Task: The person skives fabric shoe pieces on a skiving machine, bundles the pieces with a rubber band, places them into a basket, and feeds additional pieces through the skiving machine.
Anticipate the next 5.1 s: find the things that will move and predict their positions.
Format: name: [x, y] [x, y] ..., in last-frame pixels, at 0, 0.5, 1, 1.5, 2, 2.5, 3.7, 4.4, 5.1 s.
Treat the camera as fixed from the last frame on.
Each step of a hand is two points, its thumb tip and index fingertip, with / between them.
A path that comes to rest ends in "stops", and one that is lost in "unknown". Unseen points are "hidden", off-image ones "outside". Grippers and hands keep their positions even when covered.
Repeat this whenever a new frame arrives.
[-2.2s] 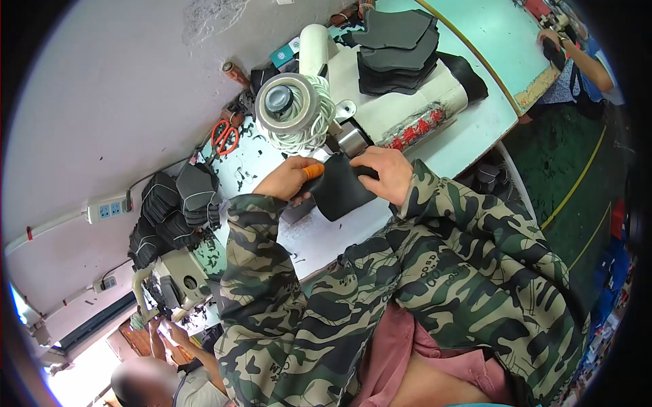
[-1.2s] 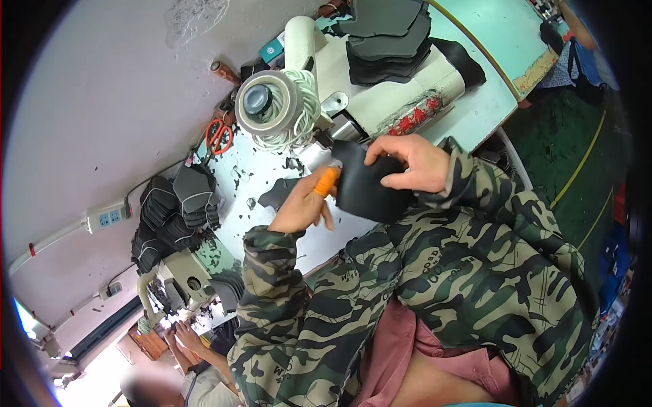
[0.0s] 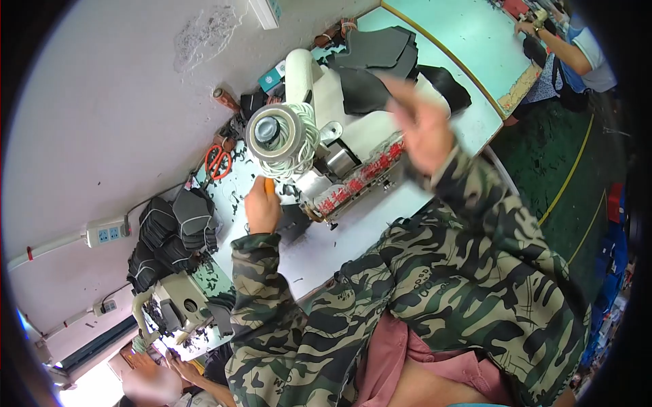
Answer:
black fabric shoe piece: [292, 222] [292, 230] [333, 211] [346, 192] [370, 194] [335, 218] [361, 39] hidden hidden
stack of dark fabric shoe pieces: [375, 71] [375, 71] [375, 71] [375, 71] [375, 71] [375, 71] [375, 71] [337, 73] [359, 84]
left hand: [269, 181]/[272, 186] [280, 228]/[272, 220] [311, 209]/[320, 213] [318, 178]/[323, 186] [313, 187]/[321, 190] [321, 200]/[329, 204] [350, 194]/[356, 196] [340, 91]/[312, 90] [354, 82]/[331, 79]
right hand: [385, 112]/[375, 85] [398, 109]/[391, 86] [360, 199]/[349, 189] [359, 180]/[351, 173] [372, 184]/[363, 181] [346, 221]/[337, 204] [399, 57]/[376, 39] [331, 61]/[348, 54] [366, 74]/[363, 72]

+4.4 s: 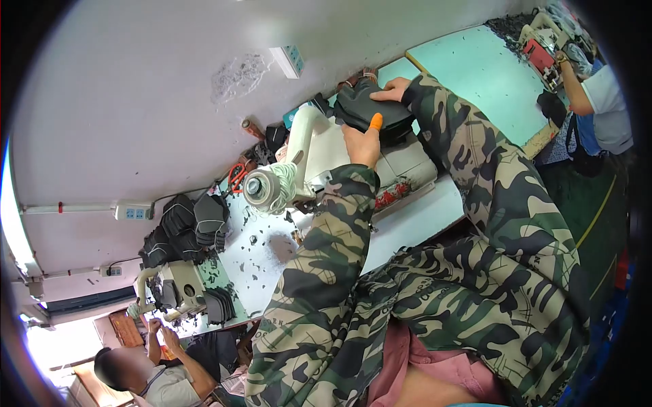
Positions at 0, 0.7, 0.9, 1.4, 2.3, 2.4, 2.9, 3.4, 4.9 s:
stack of dark fabric shoe pieces: [373, 108] [388, 117] [389, 116] [379, 124] [338, 149] [336, 153] [398, 213] [305, 289] hidden
left hand: [373, 125]/[350, 122] [385, 118]/[367, 114] [388, 122]/[374, 120] [369, 128]/[364, 124] [347, 174]/[330, 149] [352, 168]/[332, 144] [336, 192]/[323, 175] [283, 254]/[291, 235] [276, 252]/[279, 250]
right hand: [369, 99]/[384, 96] [396, 112]/[394, 111] [399, 108]/[396, 112] [420, 157]/[431, 154] [351, 158]/[335, 133] [362, 167]/[335, 118] [436, 215]/[397, 188] [340, 290]/[324, 259] unknown

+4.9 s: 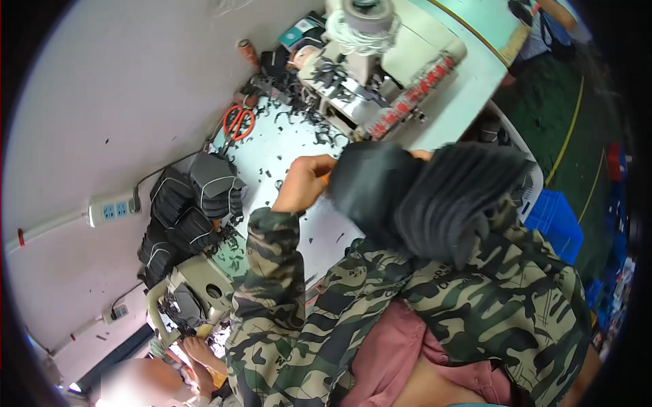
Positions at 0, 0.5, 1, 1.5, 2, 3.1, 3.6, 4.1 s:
stack of dark fabric shoe pieces: hidden hidden [440, 205] [446, 194] [423, 190] [543, 183] [533, 188] [548, 203]
white rubber band: hidden [312, 179] [312, 171] [310, 171] hidden [528, 135] [537, 179] [540, 208]
left hand: [337, 176]/[339, 173] [303, 168]/[307, 171] [302, 178]/[306, 177] [299, 174]/[293, 174] [362, 184]/[368, 184] [526, 120]/[529, 127] [582, 231]/[582, 218] [551, 193]/[538, 187]

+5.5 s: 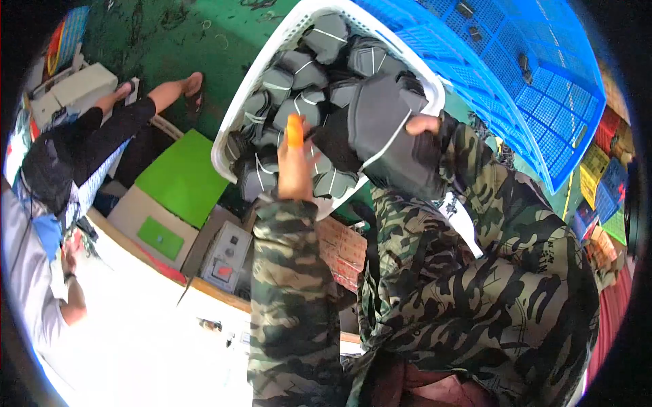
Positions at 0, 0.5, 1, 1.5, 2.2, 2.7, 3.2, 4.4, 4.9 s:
stack of dark fabric shoe pieces: [387, 132] [384, 317] [377, 324] [393, 77] [365, 58] [371, 65] stops
white rubber band: [387, 142] [384, 298] [382, 303] [400, 77] [386, 74] [377, 73] stops
left hand: [291, 125]/[300, 119] [374, 309]/[366, 277] [380, 321]/[374, 276] [329, 221]/[328, 207] [350, 252]/[353, 247] [358, 299]/[357, 293] [319, 355]/[317, 351] [303, 342]/[304, 341] [289, 345]/[291, 338]
right hand: [402, 131]/[381, 113] [396, 328]/[390, 268] [396, 326]/[371, 280] [394, 71]/[396, 49] [377, 74]/[377, 52] [295, 389]/[291, 382] outside [290, 345]/[288, 337] [284, 321]/[282, 314]

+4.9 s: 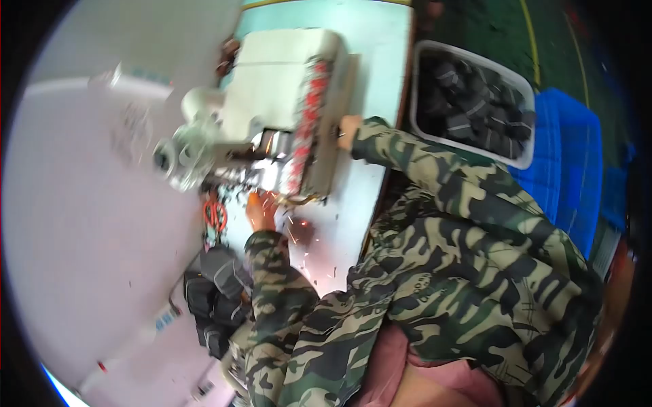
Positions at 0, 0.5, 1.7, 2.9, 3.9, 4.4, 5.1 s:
bundle of dark gray fabric shoe pieces: [224, 271] [224, 271] [231, 265] [256, 259] [291, 228] [290, 248] [287, 249]
white rubber band: hidden [225, 269] [230, 275] [269, 273] hidden hidden hidden
left hand: [249, 192]/[259, 190] [258, 191]/[268, 190] [236, 273]/[219, 279] [264, 294]/[262, 297] [263, 267]/[270, 264] [296, 254]/[260, 242] [298, 254]/[260, 238]
right hand: [339, 141]/[345, 137] [346, 135]/[350, 125] [326, 240]/[320, 229] [257, 259]/[267, 245] [268, 266]/[260, 241] [293, 252]/[296, 244] [294, 249]/[298, 242]

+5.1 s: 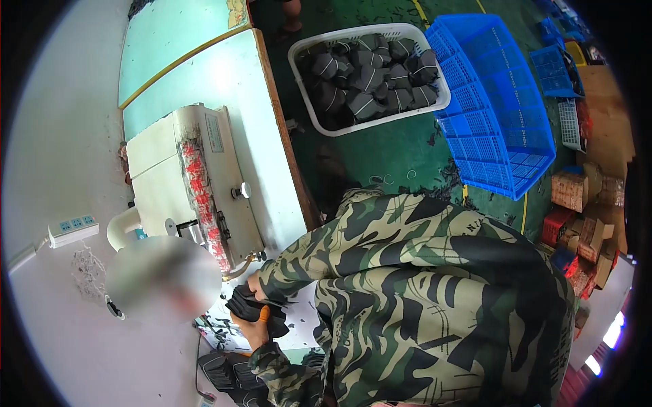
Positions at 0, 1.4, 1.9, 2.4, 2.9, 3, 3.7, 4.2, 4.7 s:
bundle of dark gray fabric shoe pieces: [255, 308] [248, 307] [264, 363] [271, 338] stops
gray fabric shoe piece: hidden hidden hidden hidden [268, 320] [270, 313] [225, 330] stops
few black fabric shoe pieces: hidden hidden hidden hidden hidden hidden [270, 317] [238, 302] [238, 302]
left hand: [264, 309]/[230, 310] [266, 303]/[250, 293] [268, 371]/[253, 369] [276, 341]/[261, 351] [274, 335]/[259, 351] [276, 336]/[261, 352] [278, 334]/[260, 352] [276, 335]/[259, 348] [275, 334]/[258, 345]
right hand: [258, 308]/[260, 299] [258, 299]/[259, 290] [243, 282]/[223, 274] [286, 335]/[264, 317] [278, 328]/[271, 321] [276, 318]/[270, 314] [270, 322]/[267, 314] [290, 336]/[268, 321] [280, 324]/[267, 320]

